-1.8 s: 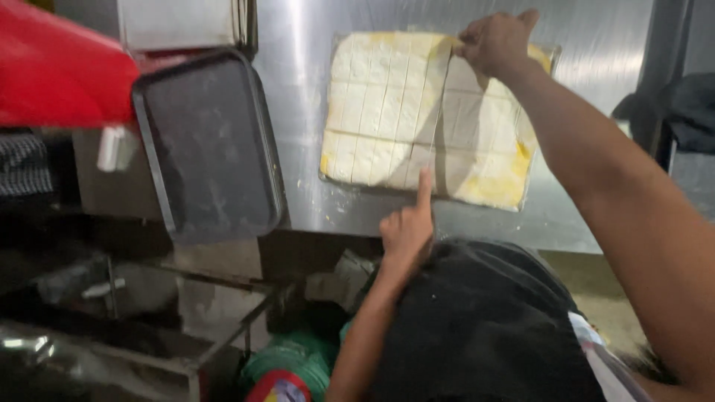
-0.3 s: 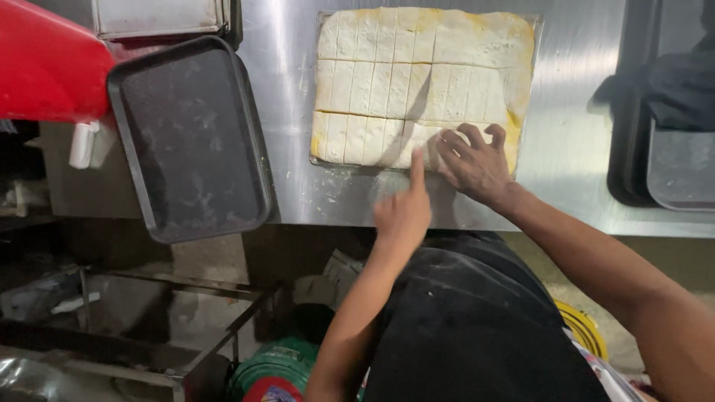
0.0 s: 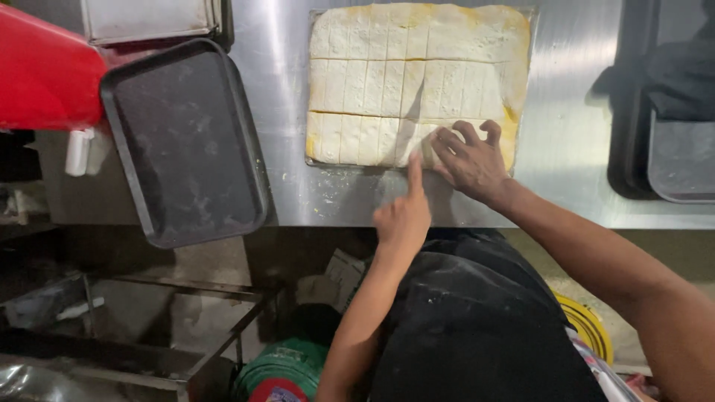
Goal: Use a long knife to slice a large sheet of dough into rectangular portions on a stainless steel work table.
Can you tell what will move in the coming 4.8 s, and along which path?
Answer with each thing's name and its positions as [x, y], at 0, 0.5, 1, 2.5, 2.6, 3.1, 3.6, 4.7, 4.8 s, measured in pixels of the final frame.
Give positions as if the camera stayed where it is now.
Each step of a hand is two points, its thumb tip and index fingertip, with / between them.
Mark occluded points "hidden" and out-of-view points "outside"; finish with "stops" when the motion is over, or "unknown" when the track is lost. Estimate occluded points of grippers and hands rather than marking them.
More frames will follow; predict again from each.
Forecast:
long kitchen knife: [419, 140] [412, 198] [410, 196] [437, 93] [436, 93] [437, 88] [435, 92] [437, 98] [434, 119]
left hand: [423, 198]/[410, 154] [411, 258]/[404, 221] [406, 252]/[403, 218] [443, 155]/[428, 114] [440, 158]/[427, 115] [437, 151]/[429, 106] [433, 165]/[424, 120] [434, 177]/[427, 128] [426, 197]/[424, 148]
right hand: [442, 168]/[436, 138] [438, 166]/[436, 138] [439, 168]/[433, 137] [448, 32]/[452, 17] stops

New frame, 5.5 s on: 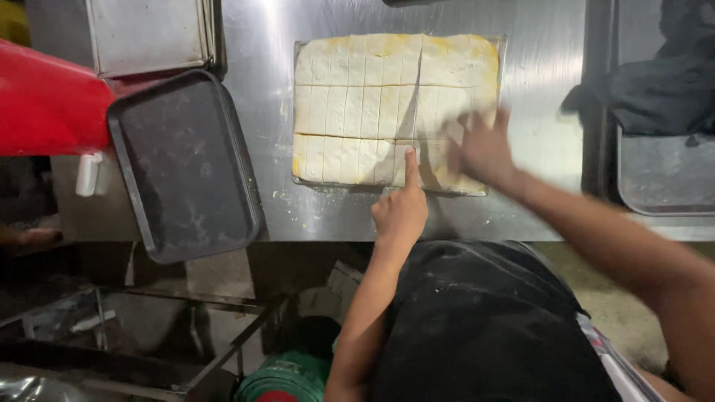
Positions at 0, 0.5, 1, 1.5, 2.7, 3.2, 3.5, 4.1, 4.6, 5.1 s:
long kitchen knife: [414, 125] [415, 164] [410, 210] [408, 216] [428, 128] [430, 123] [430, 124] [429, 132] stops
left hand: [418, 191]/[407, 149] [421, 217]/[407, 179] [410, 267]/[404, 231] [409, 272]/[401, 241] [435, 196]/[421, 157] [436, 182]/[423, 148] [435, 190]/[423, 152] [432, 201]/[420, 164] [432, 189]/[419, 149] [431, 199]/[419, 158]
right hand: [455, 157]/[445, 131] [438, 194]/[428, 173] [433, 192]/[430, 171] [435, 193]/[425, 171] [461, 62]/[467, 42] [444, 55]/[444, 47] [443, 58]/[445, 47] [443, 58]/[444, 44] [441, 55]/[445, 48] [439, 59]/[447, 54]

